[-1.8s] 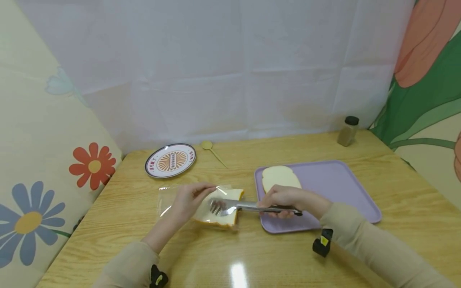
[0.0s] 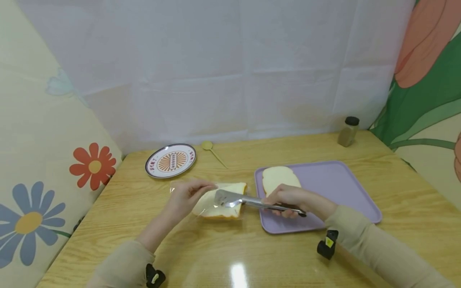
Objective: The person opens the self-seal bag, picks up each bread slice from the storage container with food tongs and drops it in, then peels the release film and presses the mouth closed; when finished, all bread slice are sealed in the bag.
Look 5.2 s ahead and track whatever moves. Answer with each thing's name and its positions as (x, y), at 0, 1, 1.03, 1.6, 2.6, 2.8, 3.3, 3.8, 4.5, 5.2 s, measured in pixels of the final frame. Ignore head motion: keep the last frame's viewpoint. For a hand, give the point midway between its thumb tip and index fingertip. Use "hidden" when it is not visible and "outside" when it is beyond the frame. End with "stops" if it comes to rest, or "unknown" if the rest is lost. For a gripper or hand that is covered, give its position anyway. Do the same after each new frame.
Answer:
metal food tongs: (259, 203) (250, 210) (250, 210) (252, 209) (259, 211) (253, 214) (255, 213) (277, 203) (312, 204) (342, 230)
white bread slice: (219, 201) (209, 211) (209, 211) (212, 208) (209, 203) (211, 205) (212, 205) (207, 210) stops
right hand: (250, 206) (240, 212) (240, 212) (245, 212) (250, 214) (244, 217) (248, 216) (269, 207) (302, 209) (331, 234)

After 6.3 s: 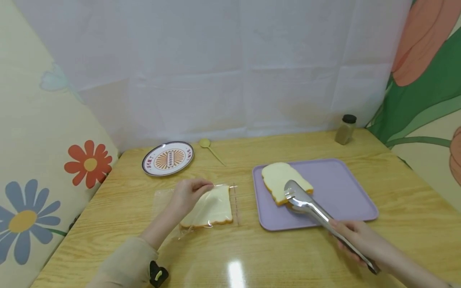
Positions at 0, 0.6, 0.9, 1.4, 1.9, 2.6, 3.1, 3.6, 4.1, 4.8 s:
metal food tongs: (328, 222) (321, 212) (321, 209) (323, 207) (325, 206) (312, 203) (304, 210) (300, 209) (295, 209) (288, 207)
white bread slice: (286, 182) (287, 182) (288, 182) (289, 178) (286, 178) (266, 185) (254, 202) (250, 205) (245, 209) (237, 208)
right hand: (314, 230) (306, 218) (304, 214) (309, 213) (310, 210) (300, 208) (296, 215) (289, 213) (287, 212) (279, 210)

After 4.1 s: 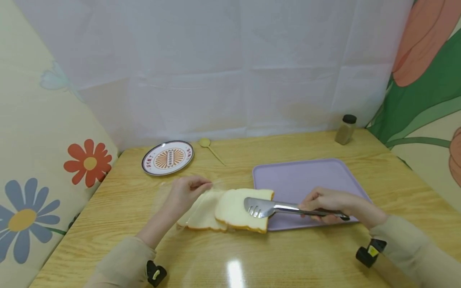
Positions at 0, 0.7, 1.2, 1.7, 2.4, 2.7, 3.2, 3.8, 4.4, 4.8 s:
metal food tongs: (295, 209) (288, 207) (283, 208) (281, 208) (277, 209) (277, 207) (274, 209) (273, 209) (281, 213) (280, 209)
white bread slice: (245, 209) (237, 208) (234, 209) (232, 210) (228, 209) (229, 208) (225, 206) (225, 208) (226, 203) (225, 200)
right hand: (287, 212) (279, 210) (274, 210) (273, 211) (268, 213) (268, 210) (265, 212) (263, 212) (272, 217) (270, 214)

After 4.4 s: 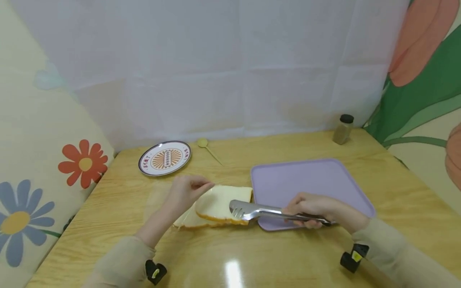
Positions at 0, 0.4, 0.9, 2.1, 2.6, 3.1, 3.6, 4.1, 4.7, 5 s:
metal food tongs: (279, 213) (278, 209) (278, 209) (275, 208) (279, 207) (276, 206) (273, 210) (273, 209) (269, 213) (270, 212)
clear self-seal bag: (187, 205) (186, 208) (185, 208) (184, 213) (185, 216) (184, 218) (183, 217) (182, 215) (181, 211) (181, 211)
white bread slice: (192, 214) (192, 214) (192, 214) (193, 224) (192, 226) (191, 227) (191, 229) (192, 226) (189, 216) (191, 217)
white bread slice: (224, 204) (223, 201) (223, 202) (219, 205) (223, 208) (222, 208) (218, 211) (218, 205) (215, 209) (215, 207)
right hand: (271, 217) (268, 214) (268, 214) (267, 210) (269, 211) (266, 210) (263, 213) (263, 212) (258, 217) (259, 216)

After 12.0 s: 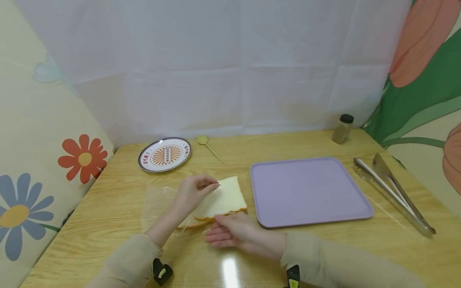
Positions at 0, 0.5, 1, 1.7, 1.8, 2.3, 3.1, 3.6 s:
clear self-seal bag: (185, 208) (186, 208) (193, 215) (195, 218) (196, 218) (205, 217) (220, 189) (218, 181)
white bread slice: (192, 218) (192, 218) (194, 216) (197, 220) (196, 220) (206, 212) (218, 182) (217, 171)
white bread slice: (220, 198) (220, 198) (220, 199) (221, 198) (221, 198) (219, 182) (219, 155) (214, 155)
left hand: (204, 184) (204, 183) (192, 173) (198, 185) (197, 184) (185, 173) (173, 155) (172, 151)
right hand: (198, 219) (199, 217) (205, 218) (212, 214) (212, 214) (228, 197) (235, 158) (232, 148)

